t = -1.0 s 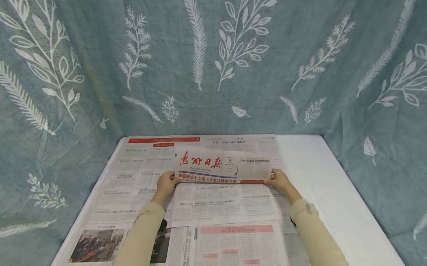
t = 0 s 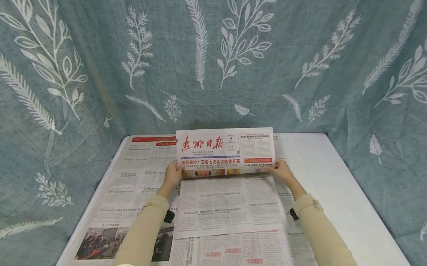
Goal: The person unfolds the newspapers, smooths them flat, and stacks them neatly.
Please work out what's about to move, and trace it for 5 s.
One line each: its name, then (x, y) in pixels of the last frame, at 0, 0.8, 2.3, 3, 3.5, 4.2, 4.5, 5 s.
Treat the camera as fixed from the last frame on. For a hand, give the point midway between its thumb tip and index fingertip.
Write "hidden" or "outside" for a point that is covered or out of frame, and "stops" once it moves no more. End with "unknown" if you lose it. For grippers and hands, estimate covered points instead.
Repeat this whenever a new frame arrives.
newspaper with red masthead: (228, 182) (229, 186) (231, 190) (233, 193) stops
left hand: (177, 163) (181, 159) (204, 190) (207, 197) (210, 191) (234, 192) (244, 194) (263, 193)
right hand: (255, 162) (264, 157) (250, 165) (263, 173) (264, 179) unknown

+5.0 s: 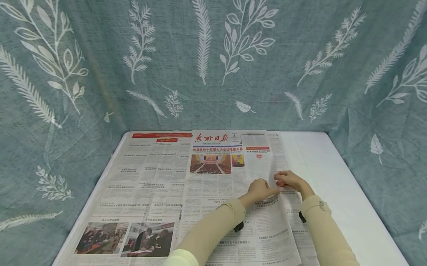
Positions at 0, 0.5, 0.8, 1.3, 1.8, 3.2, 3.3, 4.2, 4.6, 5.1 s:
newspaper with red masthead: (232, 190) (232, 189) (232, 189) (231, 190) (232, 190) (237, 191) (237, 191) (233, 191) (228, 191) (223, 193)
left hand: (263, 190) (258, 190) (259, 191) (258, 191) (255, 188) (223, 179) (220, 179) (200, 180) (187, 179) (169, 180)
right hand: (264, 177) (262, 177) (260, 176) (258, 175) (262, 178) (251, 176) (251, 176) (255, 177) unknown

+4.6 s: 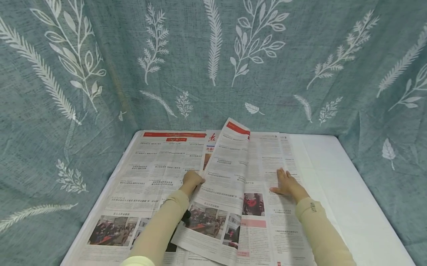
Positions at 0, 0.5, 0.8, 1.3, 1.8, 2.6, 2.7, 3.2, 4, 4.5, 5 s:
newspaper with red masthead: (235, 192) (230, 193) (225, 193) (222, 192) (219, 192) (220, 192) (218, 192) (212, 191) (208, 189) stops
left hand: (195, 178) (178, 178) (164, 177) (149, 180) unknown

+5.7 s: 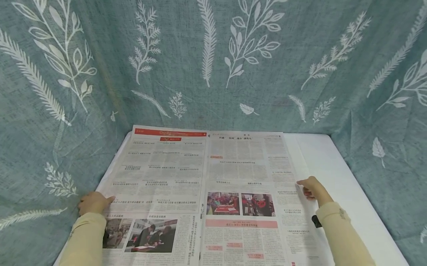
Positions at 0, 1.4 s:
left hand: (97, 197) (108, 192)

